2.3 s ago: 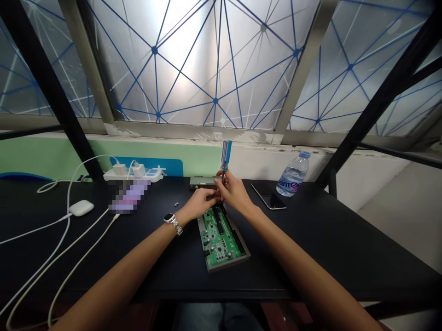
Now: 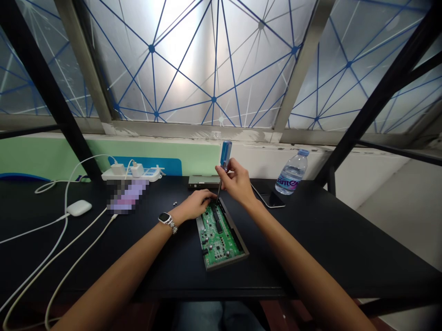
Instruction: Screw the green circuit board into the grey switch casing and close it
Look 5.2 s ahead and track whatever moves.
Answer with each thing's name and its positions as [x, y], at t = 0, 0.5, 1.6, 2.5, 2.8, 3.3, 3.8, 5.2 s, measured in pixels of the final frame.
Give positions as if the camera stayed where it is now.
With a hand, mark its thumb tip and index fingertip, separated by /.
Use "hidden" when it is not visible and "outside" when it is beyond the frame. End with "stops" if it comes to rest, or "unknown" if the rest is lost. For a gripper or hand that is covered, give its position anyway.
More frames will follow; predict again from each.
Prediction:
left hand: [209, 200]/[218, 199] [209, 200]/[219, 199] [218, 194]/[224, 194] [218, 194]/[222, 195] [220, 193]/[224, 196] [224, 194]/[226, 194] [218, 194]/[224, 193] [222, 194]/[224, 193]
right hand: [217, 168]/[227, 174] [217, 168]/[226, 173] [214, 180]/[219, 176] [217, 180]/[216, 183] [218, 180]/[213, 181] [216, 181]/[220, 185] [217, 181]/[218, 183] [215, 183]/[214, 182]

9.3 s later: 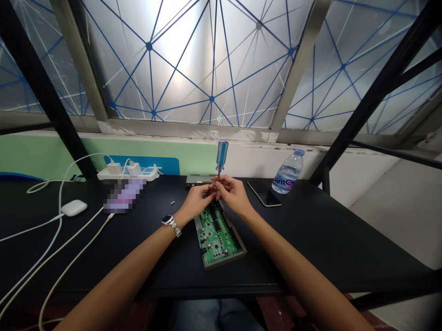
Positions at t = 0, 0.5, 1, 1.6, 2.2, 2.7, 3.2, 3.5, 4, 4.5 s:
blue-handled screwdriver: [220, 169] [223, 168] [246, 170] [256, 185] [256, 188] [256, 188] [251, 192] [250, 193] [247, 192] [246, 192]
left hand: [218, 193]/[220, 196] [216, 191]/[217, 192] [210, 196]/[212, 195] [212, 205]/[212, 205] [211, 202]/[212, 200] [210, 200]/[210, 202] [212, 199]/[210, 201] [207, 200]/[206, 200] [207, 202]/[207, 201] [209, 197]/[208, 198]
right hand: [213, 183]/[212, 181] [216, 183]/[217, 185] [233, 178]/[233, 178] [236, 189]/[249, 188] [237, 191]/[249, 188] [237, 192]/[248, 190] [235, 194]/[246, 191] [234, 194]/[246, 192] [231, 192]/[242, 191] [232, 190]/[240, 192]

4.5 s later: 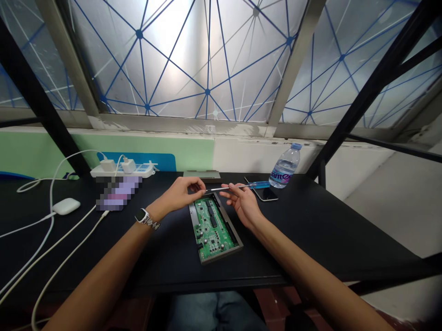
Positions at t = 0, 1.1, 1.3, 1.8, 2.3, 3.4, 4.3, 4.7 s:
blue-handled screwdriver: [243, 187] [245, 185] [244, 185] [244, 185] [242, 186] [242, 184] [235, 170] [215, 160]
grey switch casing with green circuit board: [213, 227] [213, 227] [213, 227] [213, 227] [213, 227] [213, 227] [219, 228] [222, 228]
left hand: [205, 193]/[204, 194] [167, 200]/[171, 200] [167, 201]/[171, 199] [173, 195]/[170, 198] [172, 202]/[173, 200] [188, 195]/[188, 198] [203, 195]/[207, 197] [209, 191]/[213, 190]
right hand: [228, 185]/[237, 187] [228, 183]/[236, 186] [227, 184]/[235, 187] [226, 185]/[233, 187] [225, 186]/[232, 188] [224, 187]/[230, 189] [221, 173]/[223, 177] [206, 165]/[208, 174]

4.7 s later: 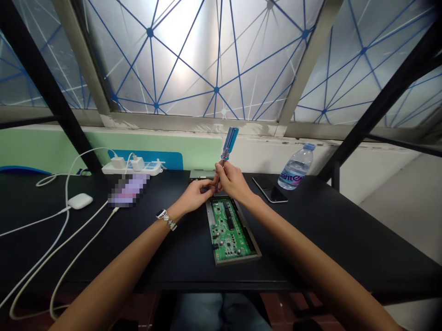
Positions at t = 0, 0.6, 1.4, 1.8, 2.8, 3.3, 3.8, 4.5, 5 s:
left hand: [216, 191]/[221, 190] [215, 193]/[215, 195] [215, 194]/[213, 196] [210, 197]/[214, 195] [219, 188]/[224, 181] [218, 188]/[221, 186] [217, 188]/[219, 187] [220, 188]/[220, 192] [218, 189]/[218, 188]
right hand: [214, 165]/[217, 173] [211, 170]/[213, 179] [208, 162]/[223, 168] [210, 162]/[224, 168] [215, 159]/[213, 163] [212, 173]/[218, 176] [214, 174]/[214, 176] [209, 175]/[211, 178] [214, 175]/[216, 175]

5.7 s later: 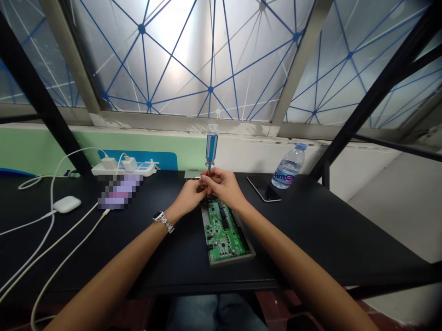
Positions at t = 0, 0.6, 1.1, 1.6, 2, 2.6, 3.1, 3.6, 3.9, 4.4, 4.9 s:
left hand: [215, 189]/[211, 196] [212, 189]/[212, 189] [214, 189]/[212, 196] [212, 190]/[213, 189] [213, 189]/[212, 192] [215, 191]/[215, 191] [213, 189]/[212, 193] [214, 190]/[213, 189] [213, 189]/[211, 190] [214, 190]/[213, 190] [207, 185]/[205, 187]
right hand: [202, 178]/[202, 178] [208, 176]/[209, 175] [204, 178]/[203, 177] [209, 176]/[213, 174] [205, 180]/[205, 175] [207, 179]/[211, 178] [206, 180]/[205, 177] [208, 177]/[212, 176] [206, 178]/[207, 177] [207, 179]/[211, 180] [209, 177]/[209, 181]

